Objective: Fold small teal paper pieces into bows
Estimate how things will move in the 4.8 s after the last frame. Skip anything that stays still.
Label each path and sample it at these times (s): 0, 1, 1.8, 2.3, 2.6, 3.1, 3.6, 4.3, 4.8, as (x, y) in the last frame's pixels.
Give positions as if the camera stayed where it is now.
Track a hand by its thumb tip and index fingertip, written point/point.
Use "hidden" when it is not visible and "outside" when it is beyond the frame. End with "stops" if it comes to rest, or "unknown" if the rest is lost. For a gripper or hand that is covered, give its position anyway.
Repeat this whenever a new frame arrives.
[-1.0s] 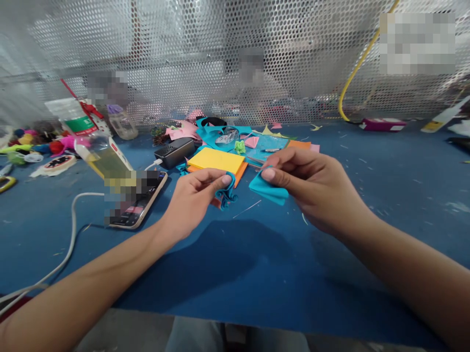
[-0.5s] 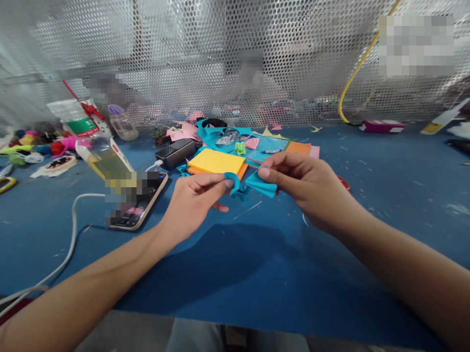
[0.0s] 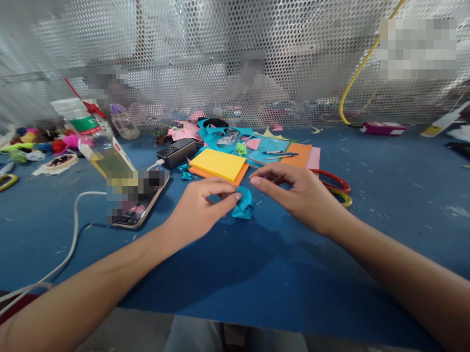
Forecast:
pleated teal paper piece: (245, 198) (243, 199) (242, 196) (244, 197) (243, 198) (241, 198) (237, 206) (245, 189) (242, 187)
left hand: (241, 196)/(244, 199) (238, 198)/(240, 197) (239, 194)/(240, 194) (242, 199)/(239, 197) (239, 200)/(243, 196) (239, 202)/(237, 201) (241, 211)/(233, 209) (237, 195)/(238, 192) (231, 191)/(233, 187)
right hand: (250, 186)/(249, 188) (247, 198)/(251, 206) (250, 195)/(248, 202) (251, 195)/(249, 200) (248, 197)/(247, 201) (248, 197)/(248, 201) (244, 204)/(242, 210) (262, 184)/(252, 182) (262, 183)/(252, 172)

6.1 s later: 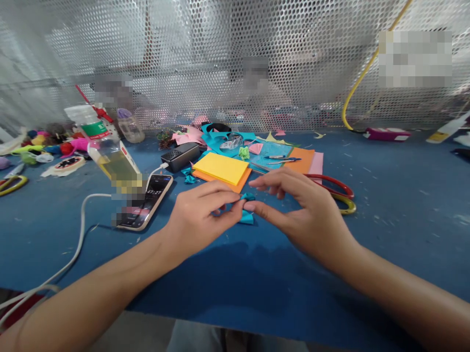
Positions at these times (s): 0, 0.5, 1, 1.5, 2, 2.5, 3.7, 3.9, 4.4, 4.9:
pleated teal paper piece: (248, 199) (245, 202) (247, 209) (247, 211) (246, 206) (247, 204) (243, 201) (244, 203) (242, 206) (242, 191)
left hand: (241, 203)/(241, 203) (238, 202)/(240, 200) (243, 205)/(245, 208) (242, 201)/(246, 199) (243, 203)/(247, 203) (242, 201)/(249, 201) (245, 210)/(244, 214) (238, 205)/(243, 204) (243, 211)/(245, 201) (234, 193)/(236, 187)
right hand: (247, 202)/(251, 191) (249, 203)/(249, 204) (249, 205)/(249, 208) (250, 203)/(253, 208) (252, 200)/(250, 205) (254, 197)/(255, 203) (251, 205)/(247, 209) (252, 202)/(251, 204) (251, 206)/(247, 211) (252, 210)/(244, 200)

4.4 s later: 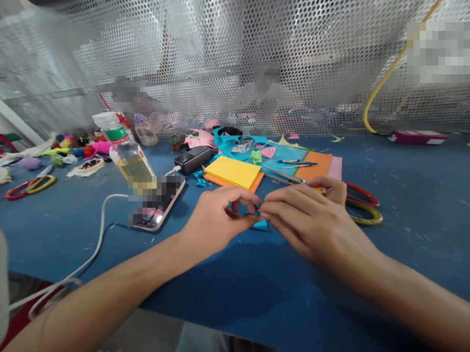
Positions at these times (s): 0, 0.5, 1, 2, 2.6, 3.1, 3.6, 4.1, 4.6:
pleated teal paper piece: (258, 210) (257, 195) (256, 192) hidden (258, 208) (260, 196) (259, 189) (261, 206) (261, 203)
folded teal paper piece: (260, 225) (260, 225) (262, 217) (269, 204) (274, 198) (293, 182) (272, 227) (279, 237) (264, 251)
left hand: (258, 216)/(261, 206) (249, 197)/(251, 190) (256, 199)/(249, 193) (250, 187)/(259, 189) (258, 216)/(258, 196) (258, 204)/(258, 179) (252, 189)/(251, 187) (263, 221)/(264, 209) (260, 201)/(254, 204)
right hand: (268, 211)/(263, 215) (267, 215)/(258, 204) (266, 209)/(260, 210) (272, 194)/(265, 196) (274, 190)/(268, 190) (289, 172)/(284, 168) (274, 211)/(262, 212) (276, 217)/(265, 217) (275, 233)/(257, 234)

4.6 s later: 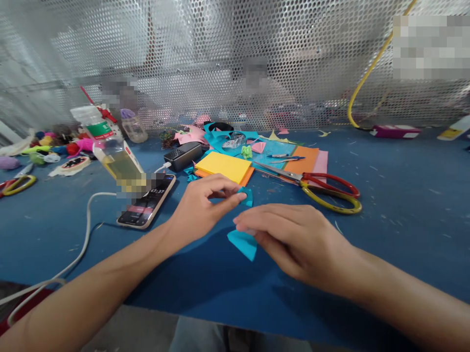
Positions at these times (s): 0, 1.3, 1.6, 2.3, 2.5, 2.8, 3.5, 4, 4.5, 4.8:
folded teal paper piece: (244, 242) (255, 216) (259, 224) (264, 234) (263, 227) (262, 226) (255, 216) (253, 207) stops
left hand: (245, 195)/(240, 198) (246, 205)/(244, 195) (246, 209)/(250, 195) (253, 223)/(252, 201) (253, 216)/(253, 197) (253, 215)/(255, 196) (248, 205)/(251, 185) (248, 201)/(247, 205) (249, 205)/(253, 201) (247, 204)/(250, 202)
right hand: (258, 225)/(241, 227) (252, 204)/(250, 204) (253, 211)/(254, 203) (258, 217)/(265, 217) (264, 210)/(261, 212) (262, 209)/(259, 209) (254, 203)/(255, 203) (256, 203)/(254, 208) (257, 201)/(254, 207) (256, 204)/(253, 210)

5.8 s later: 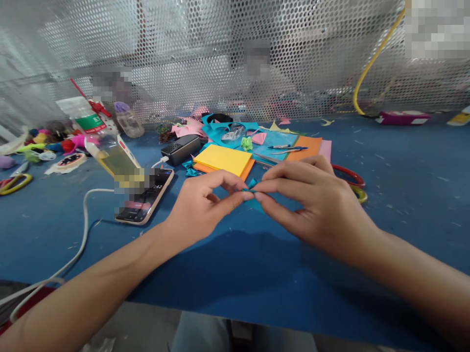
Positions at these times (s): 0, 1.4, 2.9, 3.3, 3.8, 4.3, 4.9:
left hand: (251, 194)/(245, 191) (245, 196)/(247, 195) (244, 198)/(250, 189) (240, 196)/(249, 186) (244, 194)/(249, 191) (240, 192)/(243, 187) (238, 194)/(246, 193)
right hand: (259, 193)/(255, 196) (259, 191)/(259, 196) (257, 190)/(257, 195) (257, 189)/(258, 195) (261, 190)/(256, 188) (264, 192)/(254, 182) (254, 198)/(246, 180)

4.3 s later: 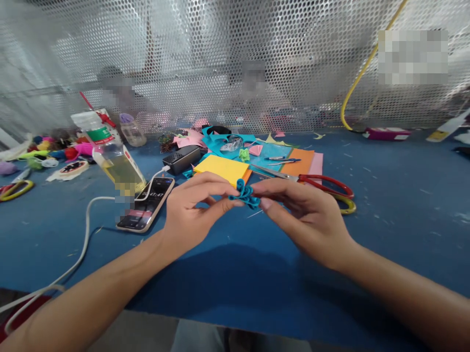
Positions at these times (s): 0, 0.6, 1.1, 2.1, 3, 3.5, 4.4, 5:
pleated teal paper piece: (242, 188) (246, 195) (247, 196) (246, 192) (249, 198) (246, 192) (248, 187) (251, 197)
folded teal paper piece: (250, 199) (250, 203) (251, 204) (249, 212) (249, 212) (248, 205) (249, 200) (252, 208)
left hand: (238, 201)/(241, 197) (236, 204)/(244, 203) (239, 205)/(244, 203) (238, 205)/(246, 201) (237, 206)/(245, 206) (240, 199)/(243, 197) (245, 211)/(248, 194) (249, 209)/(247, 197)
right hand: (259, 202)/(250, 193) (250, 207)/(243, 191) (252, 205)/(245, 193) (255, 215)/(252, 208) (254, 215)/(260, 211) (252, 212)/(257, 214) (255, 202)/(259, 192) (256, 204)/(260, 208)

